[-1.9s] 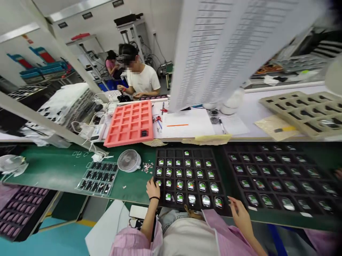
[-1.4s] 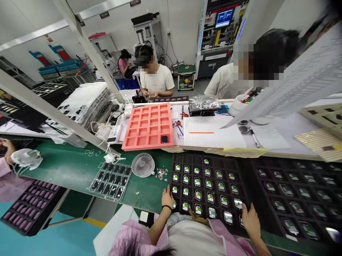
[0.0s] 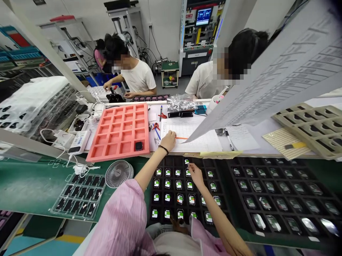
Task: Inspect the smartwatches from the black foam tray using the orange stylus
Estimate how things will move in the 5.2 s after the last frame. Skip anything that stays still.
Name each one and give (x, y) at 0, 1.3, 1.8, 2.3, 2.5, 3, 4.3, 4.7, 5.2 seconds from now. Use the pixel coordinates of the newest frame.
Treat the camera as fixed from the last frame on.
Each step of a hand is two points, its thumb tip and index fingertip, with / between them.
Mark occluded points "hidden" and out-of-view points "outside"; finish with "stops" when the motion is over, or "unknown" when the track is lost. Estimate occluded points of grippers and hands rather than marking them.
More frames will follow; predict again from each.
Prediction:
orange stylus: (181, 138) hidden hidden (209, 192) (206, 193) (206, 193) (207, 194) (209, 195) (210, 195)
cream-cased smartwatch: (159, 171) (159, 173) (162, 174) (169, 172) (171, 177) (172, 179) (177, 185) stops
purple-cased smartwatch: (186, 161) (186, 162) (186, 171) (193, 186) (193, 188) (194, 190) (193, 193) stops
left hand: (174, 138)/(176, 136) (160, 177)/(161, 169) (168, 179)/(163, 171) (168, 182)/(171, 172) (172, 191)/(172, 172) (175, 195)/(174, 180) (183, 202)/(180, 185) (181, 195)/(181, 183) (178, 192)/(181, 184)
right hand: (187, 165)/(186, 164) (184, 159)/(185, 157) (189, 169)/(186, 167) (196, 188)/(193, 181) (197, 191)/(194, 184) (198, 192)/(195, 184) (194, 202)/(193, 189) (198, 202)/(194, 187) (199, 203)/(195, 189)

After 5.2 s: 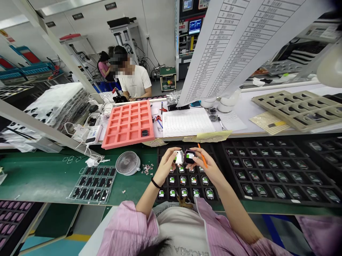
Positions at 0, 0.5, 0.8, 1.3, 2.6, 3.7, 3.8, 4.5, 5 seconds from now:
orange stylus: (203, 156) (202, 156) (204, 156) (214, 155) (201, 154) stops
cream-cased smartwatch: (179, 157) (179, 157) (179, 158) (175, 164) (178, 156) (179, 159) (179, 159) (181, 158) (179, 159)
purple-cased smartwatch: (190, 156) (190, 157) (191, 158) (205, 159) (192, 156) stops
left hand: (178, 152)/(180, 150) (180, 154)/(180, 150) (180, 155)/(181, 151) (174, 176)/(180, 152) (176, 152)/(179, 149) (180, 153)/(181, 154) (180, 153)/(182, 153) (183, 157)/(184, 151) (181, 154)/(184, 154)
right hand: (193, 156)/(190, 150) (192, 156)/(190, 151) (193, 155)/(191, 151) (206, 167)/(201, 150) (192, 158)/(192, 151) (196, 154)/(194, 151) stops

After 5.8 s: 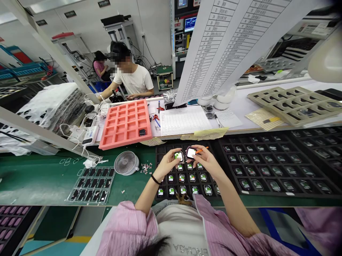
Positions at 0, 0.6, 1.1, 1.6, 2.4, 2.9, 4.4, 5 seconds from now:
cream-cased smartwatch: (178, 156) (177, 159) (178, 156) (176, 157) (177, 157) (177, 156) (185, 159) (185, 155)
left hand: (183, 158)/(183, 150) (180, 153)/(182, 153) (185, 160)/(182, 150) (177, 151)/(181, 151) (177, 151)/(181, 150) (177, 151)/(181, 150) (185, 164)/(189, 154) (194, 163)/(191, 145)
right hand: (193, 154)/(192, 147) (193, 150)/(191, 150) (189, 157)/(190, 149) (188, 153)/(189, 151) (188, 154)/(191, 150) (190, 157)/(190, 148) (187, 155)/(184, 150) (191, 153)/(188, 145)

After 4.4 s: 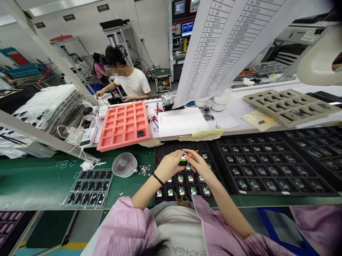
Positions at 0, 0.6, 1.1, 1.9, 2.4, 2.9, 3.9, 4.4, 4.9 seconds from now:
orange stylus: (193, 154) (195, 148) (197, 149) (235, 166) (233, 167) (233, 165) (201, 162) (182, 153) (181, 152)
cream-cased smartwatch: (183, 160) (183, 156) (184, 158) (184, 157) (184, 158) (185, 158) (165, 150) (164, 150) (162, 150)
purple-cased smartwatch: (186, 156) (189, 154) (190, 154) (189, 155) (189, 155) (189, 155) (171, 150) (168, 150) (168, 150)
left hand: (183, 165)/(187, 154) (191, 163)/(189, 145) (192, 163)/(191, 146) (194, 167)/(189, 146) (194, 166)/(190, 147) (194, 167)/(190, 148) (166, 153)/(167, 147) (165, 156)/(165, 152) (168, 157)/(167, 154)
right hand: (185, 156)/(182, 151) (188, 153)/(186, 145) (187, 156)/(186, 145) (246, 166)/(222, 167) (230, 165)/(215, 168) (227, 162)/(215, 167) (198, 157)/(193, 163) (177, 155)/(176, 155) (176, 154)/(175, 155)

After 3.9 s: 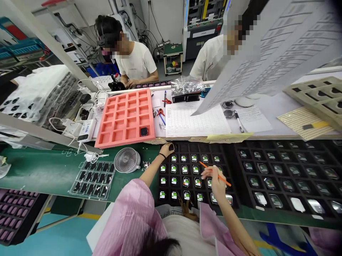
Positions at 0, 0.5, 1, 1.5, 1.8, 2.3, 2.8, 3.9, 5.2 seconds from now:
orange stylus: (215, 174) (190, 153) (189, 152) (195, 157) (200, 157) (213, 161) (235, 176) (241, 188) (233, 183)
purple-cased smartwatch: (179, 153) (174, 148) (174, 148) (174, 148) (174, 148) hidden hidden hidden hidden
light-cased smartwatch: (174, 158) (174, 158) (173, 158) (173, 158) (174, 158) (178, 154) (195, 169) (194, 177) (190, 176)
purple-cased smartwatch: (184, 158) (183, 158) (183, 157) (187, 156) (190, 156) (199, 160) (212, 171) (217, 176) (210, 175)
left hand: (172, 151)/(173, 144) (170, 154)/(170, 149) (173, 155)/(173, 152) (172, 158)/(173, 155) (176, 158)/(174, 154) (183, 160)/(178, 150) (196, 164)/(194, 157) (193, 174)/(194, 162) (192, 176)/(191, 160)
right hand: (212, 167)/(204, 171) (184, 155)/(183, 154) (183, 154)/(182, 155) (190, 153)/(188, 152) (193, 155)/(191, 151) (201, 162)/(200, 154) (222, 173)/(215, 161) (221, 186)/(220, 170) (215, 183)/(214, 167)

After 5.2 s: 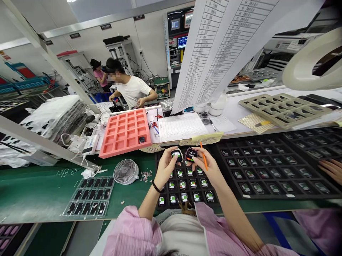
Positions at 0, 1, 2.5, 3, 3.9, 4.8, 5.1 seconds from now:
orange stylus: (204, 156) (205, 156) (203, 155) (204, 154) (203, 156) (209, 166) (205, 162)
light-cased smartwatch: (177, 156) (179, 155) (180, 160) (180, 154) (187, 162) (190, 166) (190, 166)
purple-cased smartwatch: (191, 155) (192, 155) (192, 158) (193, 154) (194, 160) (196, 164) (196, 163)
left hand: (178, 154)/(178, 148) (183, 159)/(179, 148) (184, 156)/(183, 155) (181, 159)/(180, 146) (191, 168)/(189, 154) (198, 173)/(198, 155) (197, 173)/(198, 156)
right hand: (193, 157)/(192, 150) (193, 159)/(193, 150) (189, 155)/(192, 153) (193, 158)/(193, 149) (195, 154)/(191, 152) (197, 165)/(189, 155) (195, 166)/(189, 156)

